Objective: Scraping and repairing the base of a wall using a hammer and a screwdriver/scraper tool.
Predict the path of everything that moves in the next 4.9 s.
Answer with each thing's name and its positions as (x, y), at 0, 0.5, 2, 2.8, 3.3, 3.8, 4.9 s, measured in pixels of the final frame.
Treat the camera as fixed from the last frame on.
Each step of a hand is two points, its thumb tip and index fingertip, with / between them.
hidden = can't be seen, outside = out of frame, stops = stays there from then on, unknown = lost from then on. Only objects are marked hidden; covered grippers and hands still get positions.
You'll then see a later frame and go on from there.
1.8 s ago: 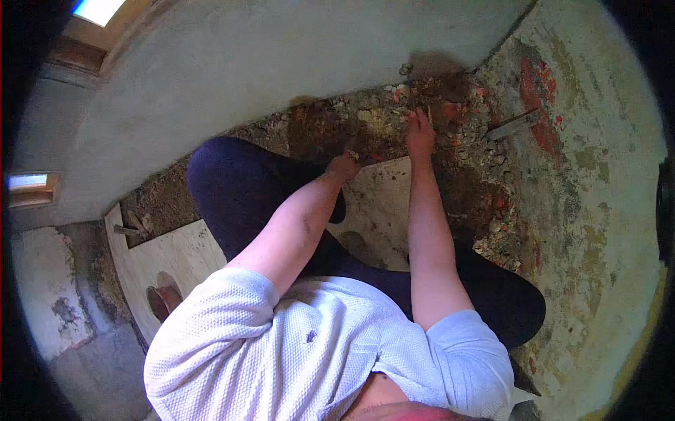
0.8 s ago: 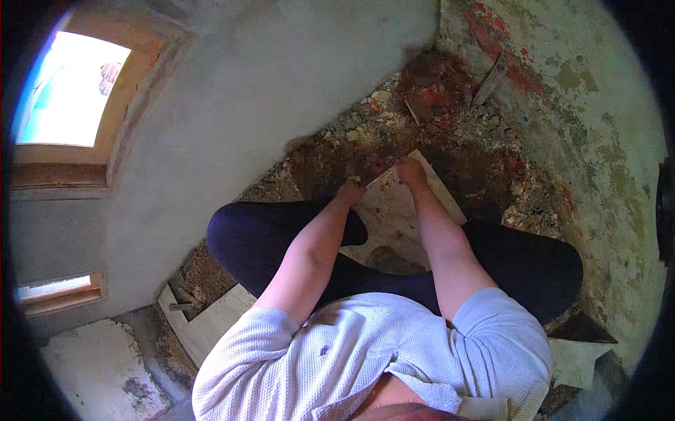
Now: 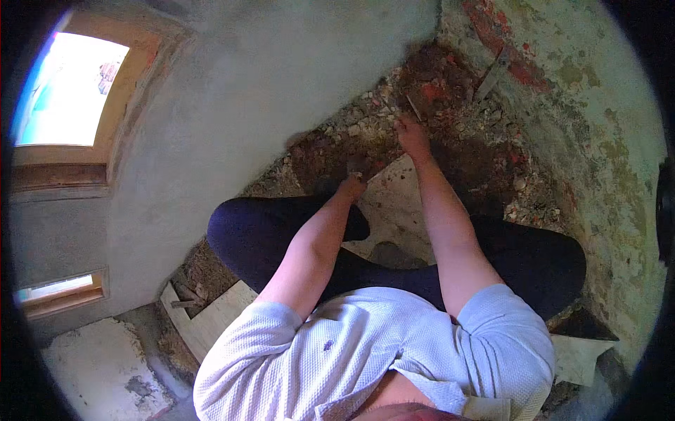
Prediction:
small hammer with a thin metal handle: (392, 109) (402, 157) (385, 96) (400, 89) (395, 118) (425, 162) (395, 107)
small scraper with a pale handle: (355, 174) (368, 176) (351, 177) (376, 187) (361, 178) (385, 190) (370, 185)
left hand: (361, 192)/(359, 187) (369, 198)/(372, 188) (352, 198)/(353, 190) (380, 207)/(377, 203) (363, 198)/(360, 192) (391, 203)/(385, 202) (374, 200)/(370, 196)
right hand: (397, 125)/(400, 122) (406, 153)/(412, 152) (385, 116)/(389, 114) (405, 113)/(408, 107) (393, 125)/(397, 125) (431, 158)/(433, 156) (399, 125)/(400, 122)

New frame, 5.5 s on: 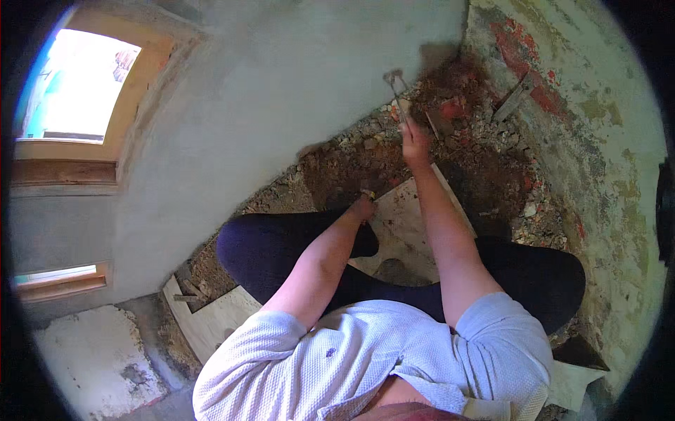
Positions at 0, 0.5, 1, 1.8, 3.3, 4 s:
small hammer with a thin metal handle: (399, 103) (384, 82) (399, 127) (357, 104) (411, 155) (412, 165)
left hand: (364, 214)/(363, 211) (365, 213)/(364, 208) (375, 213)/(378, 206) (367, 208)/(365, 200) (372, 206)/(375, 200) (384, 212)/(379, 208)
right hand: (399, 126)/(400, 119) (396, 113)/(398, 104) (403, 143)/(406, 139) (373, 126)/(376, 118) (421, 152)/(422, 148) (421, 161)/(424, 159)

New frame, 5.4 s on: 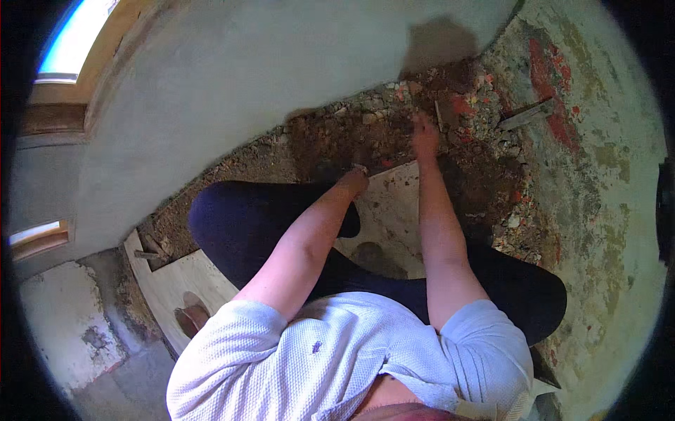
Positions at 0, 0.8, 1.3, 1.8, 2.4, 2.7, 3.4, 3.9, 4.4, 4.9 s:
small hammer with a thin metal handle: (415, 104) (422, 91) (393, 70) (406, 88) (418, 107) (408, 146) (392, 142) (386, 160) (388, 111) (373, 110)
small scraper with a pale handle: (359, 166) (365, 162) (346, 185) (346, 185) (346, 185) (346, 185) (343, 152) (352, 162) (355, 167) (339, 166)
left hand: (358, 188)/(358, 184) (367, 183)/(363, 179) (367, 156)/(358, 154) (505, 305)/(518, 276) (417, 161)/(406, 154) (360, 167)/(348, 168) (342, 164)/(332, 156) (348, 179)/(345, 175) (366, 168)/(360, 171) (357, 171)/(355, 171)
right hand: (415, 119)/(421, 114) (422, 114)/(426, 107) (395, 94)/(398, 91) (418, 126)/(421, 122) (420, 122)/(424, 115) (412, 150)/(414, 149) (399, 149)/(401, 147) (391, 156)/(393, 151) (394, 132)/(394, 122) (379, 128)/(384, 119)

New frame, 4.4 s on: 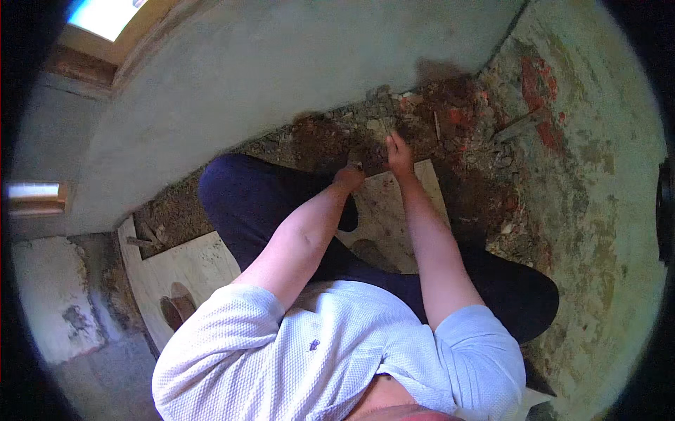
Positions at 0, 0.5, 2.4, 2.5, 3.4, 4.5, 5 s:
small hammer with a thin metal handle: (385, 121) (372, 121) (381, 171) (383, 171) (369, 121) (363, 159) (369, 152)
small scraper with a pale handle: (354, 162) (339, 163) (343, 162) (344, 158) (333, 158) (327, 154) (336, 152)
left hand: (362, 173)/(356, 177) (353, 177)/(351, 179) (348, 169)/(335, 166) (346, 165)/(334, 161) (344, 173)/(338, 170) (339, 166)/(331, 165) (334, 163)/(324, 164)
right hand: (389, 138)/(389, 132) (376, 135)/(380, 130) (381, 161)/(383, 158) (380, 165)/(383, 160) (375, 134)/(377, 130) (372, 162)/(376, 161) (365, 152)/(368, 150)

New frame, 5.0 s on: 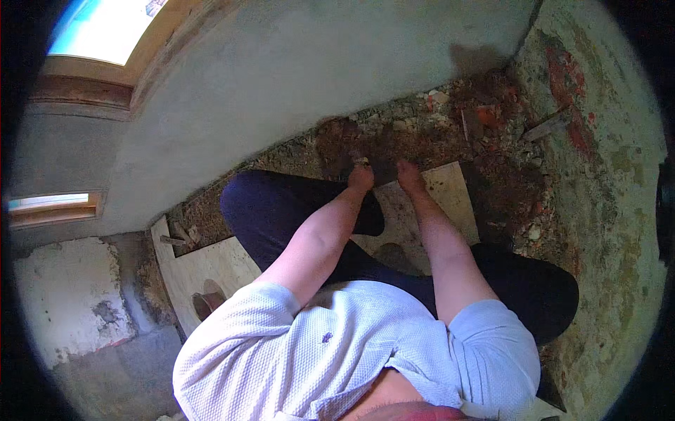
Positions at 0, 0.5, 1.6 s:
small hammer with a thin metal handle: (393, 157) (371, 105) (365, 85)
small scraper with a pale handle: (360, 159) (346, 159) (342, 160)
right hand: (390, 157)/(392, 154) (378, 132)/(380, 124) (378, 112)/(381, 106)

